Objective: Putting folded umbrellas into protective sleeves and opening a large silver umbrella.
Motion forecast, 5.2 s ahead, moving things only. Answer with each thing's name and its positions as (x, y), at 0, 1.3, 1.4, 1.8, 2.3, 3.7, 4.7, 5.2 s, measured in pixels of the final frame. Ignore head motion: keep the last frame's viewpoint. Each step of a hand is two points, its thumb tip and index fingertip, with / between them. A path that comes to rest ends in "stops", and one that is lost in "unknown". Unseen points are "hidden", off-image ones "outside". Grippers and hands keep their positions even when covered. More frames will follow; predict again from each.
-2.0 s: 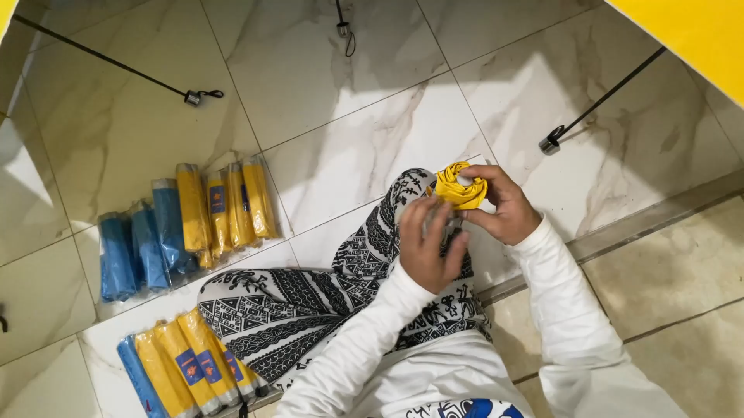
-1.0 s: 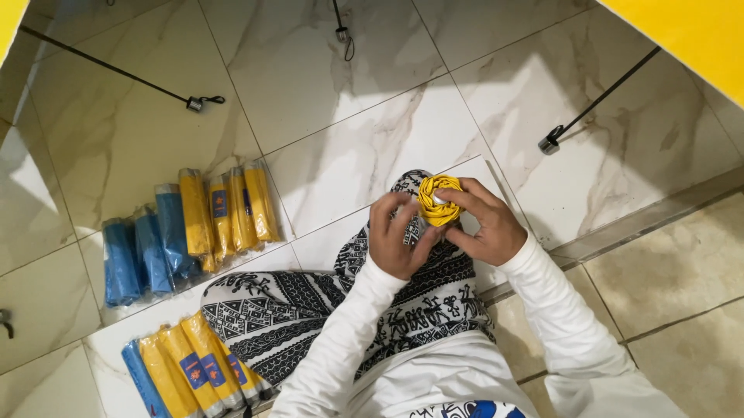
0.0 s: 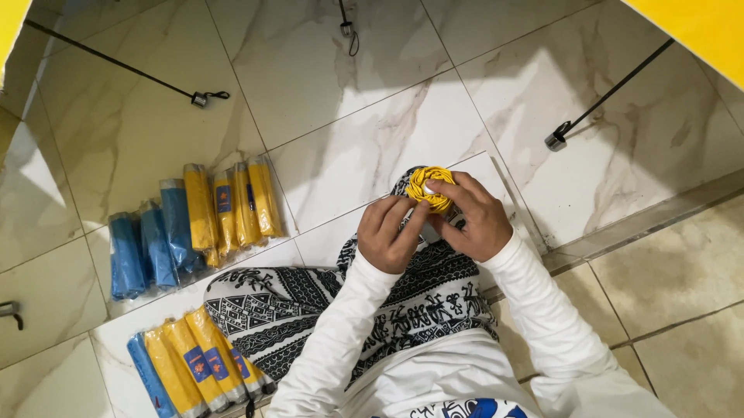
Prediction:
folded yellow and silver umbrella: (431, 190) (419, 191) (419, 192) (416, 196) (417, 196) (416, 200) (442, 187) (450, 185)
left hand: (424, 211)/(427, 206) (418, 215)/(422, 212) (417, 214)/(419, 210) (410, 221)/(408, 220) (415, 219)/(418, 217) (419, 222)/(418, 224) (411, 200)/(411, 194) (427, 195)/(431, 192)
right hand: (431, 215)/(427, 183) (420, 218)/(415, 185) (421, 218)/(414, 184) (419, 221)/(413, 187) (418, 219)/(410, 184) (430, 210)/(412, 191) (442, 205)/(442, 179) (452, 205)/(452, 176)

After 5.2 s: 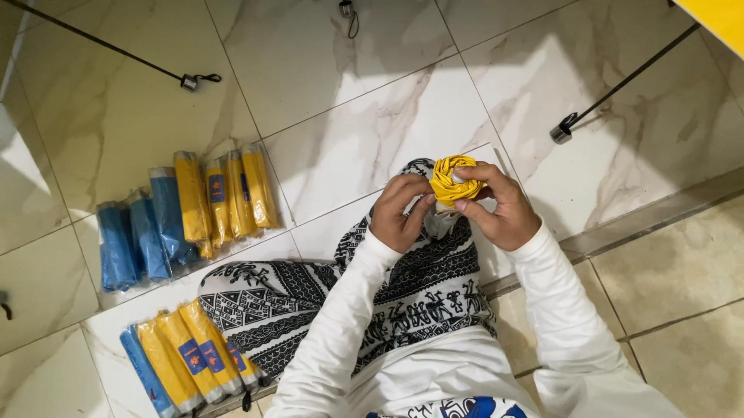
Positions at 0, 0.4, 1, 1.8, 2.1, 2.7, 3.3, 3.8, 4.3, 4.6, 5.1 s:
folded yellow and silver umbrella: (456, 182) (461, 181) (446, 186) (447, 204) (437, 205) (446, 214) (437, 199) (398, 203) (399, 244) (387, 253) (368, 267)
left hand: (430, 193)/(436, 189) (434, 189)/(434, 191) (423, 191)/(431, 163) (474, 226)/(440, 156) (459, 222)/(429, 152) (471, 248)/(428, 153) (458, 219)/(402, 160) (443, 195)/(363, 179) (408, 214)/(393, 193) (385, 211)/(373, 190) (368, 207)/(355, 186)
right hand: (456, 203)/(458, 172) (460, 200)/(463, 171) (439, 217)/(446, 177) (442, 222)/(456, 176) (456, 244)/(466, 186) (436, 243)/(449, 187) (412, 227)/(427, 192) (412, 227)/(429, 201) (394, 286)/(390, 232) (389, 298)/(379, 253) (379, 301)/(376, 300)

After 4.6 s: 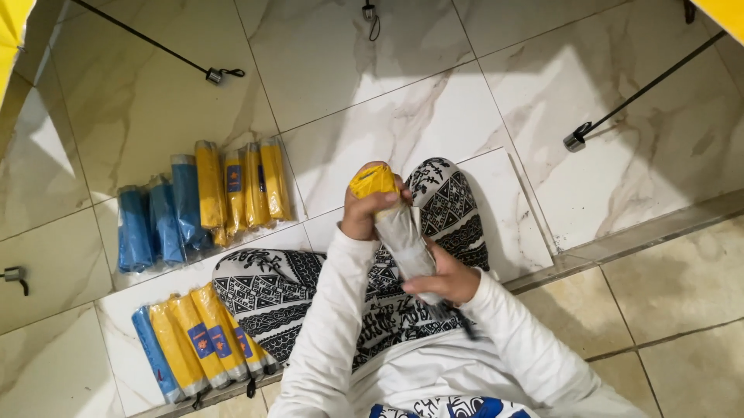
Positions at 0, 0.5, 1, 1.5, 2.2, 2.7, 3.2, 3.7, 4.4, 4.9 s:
folded yellow and silver umbrella: (402, 235) (389, 246) (371, 237) (344, 245) (356, 187) (349, 156) (339, 154) stops
yellow umbrella sleeve with blue label: (210, 186) (210, 186) (210, 186) (210, 186) (210, 186) (210, 186) (210, 186) (211, 176) (276, 172) (345, 202)
clear plastic wrapper: (210, 186) (210, 186) (210, 186) (210, 186) (210, 186) (210, 186) (210, 186) (211, 176) (276, 172) (345, 202)
left hand: (399, 200)/(388, 180) (383, 196)/(371, 176) (382, 218)/(364, 205) (352, 221)/(333, 210) (356, 186)/(348, 176) (348, 168)/(339, 154) (332, 171)/(320, 157) (243, 204)/(206, 189) (286, 217)/(260, 192) (338, 235)/(321, 210)
right hand: (398, 286)/(391, 243) (389, 290)/(385, 288) (364, 270)/(366, 241) (334, 259)/(328, 236) (338, 187)/(340, 174) (339, 157)/(346, 143) (340, 163)/(340, 145) (265, 206)/(261, 195) (275, 151)/(300, 132) (357, 205)/(362, 198)

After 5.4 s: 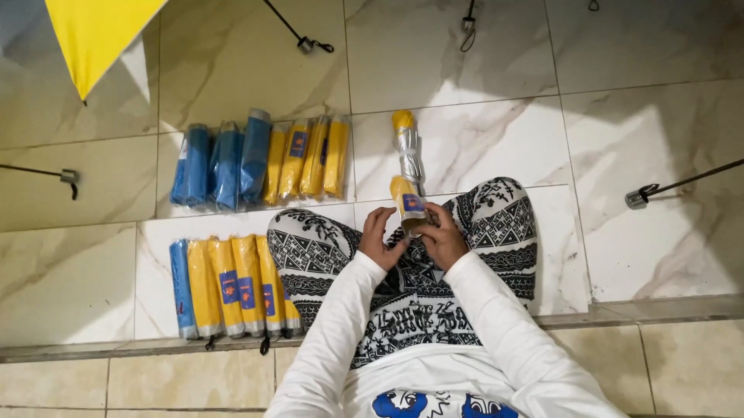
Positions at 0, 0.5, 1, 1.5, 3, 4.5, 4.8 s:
folded yellow and silver umbrella: (409, 151) (409, 151) (409, 151) (409, 151) (407, 145) (413, 135) (413, 135)
yellow umbrella sleeve with blue label: (407, 203) (395, 196) (394, 198) (391, 196) (366, 165) (424, 208) (416, 176)
clear plastic wrapper: (407, 203) (395, 196) (394, 198) (390, 193) (363, 162) (375, 157) (371, 127)
left hand: (406, 240)/(395, 208) (390, 229)/(387, 216) (391, 229)/(390, 215) (400, 231)/(395, 216) (371, 169)/(378, 165) (367, 137)/(367, 142) (380, 159)/(352, 149)
right hand: (423, 232)/(413, 230) (409, 237)/(404, 231) (416, 228)/(418, 219) (419, 227)/(412, 214) (395, 159)/(419, 139) (462, 248)/(465, 239) (451, 209)/(454, 204)

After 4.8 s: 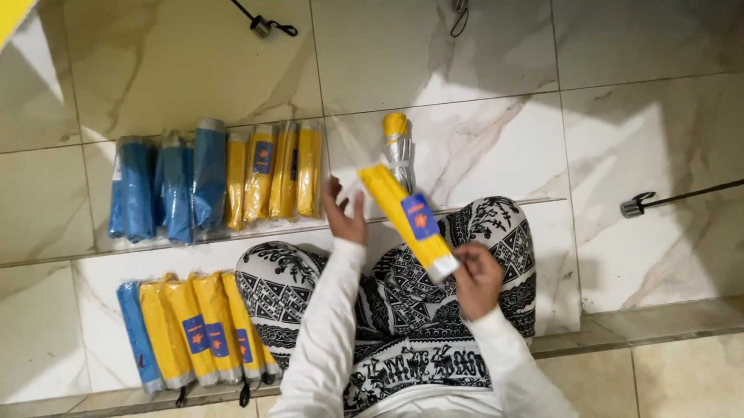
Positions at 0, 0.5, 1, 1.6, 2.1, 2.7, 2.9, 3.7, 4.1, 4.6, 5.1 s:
folded yellow and silver umbrella: (400, 153) (400, 153) (400, 153) (400, 153) (400, 153) (399, 156) (412, 165) (439, 350) (448, 361) stops
yellow umbrella sleeve with blue label: (408, 222) (375, 187) (374, 182) (382, 181) (378, 157) (369, 147) (371, 150) (403, 233) (404, 251) stops
left hand: (364, 191)/(329, 177) (381, 233)/(382, 219) (367, 221)/(368, 213) (375, 226)/(379, 218) (386, 204)/(391, 205) (372, 195)/(375, 186) (372, 197)/(373, 185) (404, 267)/(394, 243) (408, 297)/(400, 273) (411, 299)/(402, 277) (416, 308)/(404, 284)
right hand: (449, 259)/(452, 254) (404, 221)/(401, 217) (382, 227)/(391, 200) (399, 219)/(394, 211) (392, 197)/(392, 185) (388, 164)/(410, 138) (405, 162)/(422, 144) (408, 315)/(410, 288) (430, 331)/(412, 297) (428, 348)/(414, 294) (421, 335)/(418, 285)

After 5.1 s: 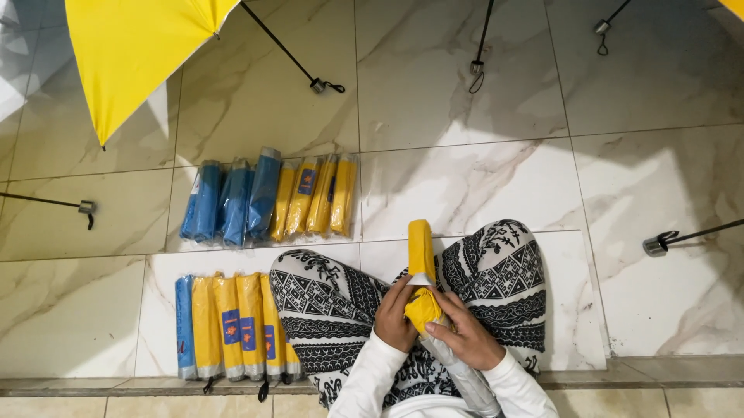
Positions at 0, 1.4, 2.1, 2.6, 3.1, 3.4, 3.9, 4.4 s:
folded yellow and silver umbrella: (453, 354) (470, 345) (470, 345) (470, 340) (472, 342) (470, 340) (468, 347) (474, 351)
yellow umbrella sleeve with blue label: (421, 252) (416, 246) (414, 244) (402, 240) (403, 246) (409, 243) (406, 249) (418, 249)
left hand: (425, 305)/(415, 282) (423, 297)/(435, 277) (426, 297)/(437, 277) (428, 297)/(437, 281) (432, 294)/(433, 271) (433, 289)/(437, 274) (435, 288)/(438, 283) (438, 285)/(437, 282)
right hand: (426, 323)/(428, 284) (445, 313)/(451, 295) (444, 312)/(449, 290) (446, 303)/(450, 282) (448, 301)/(451, 276) (447, 301)/(448, 286) (446, 302)/(447, 287) (452, 304)/(447, 282)

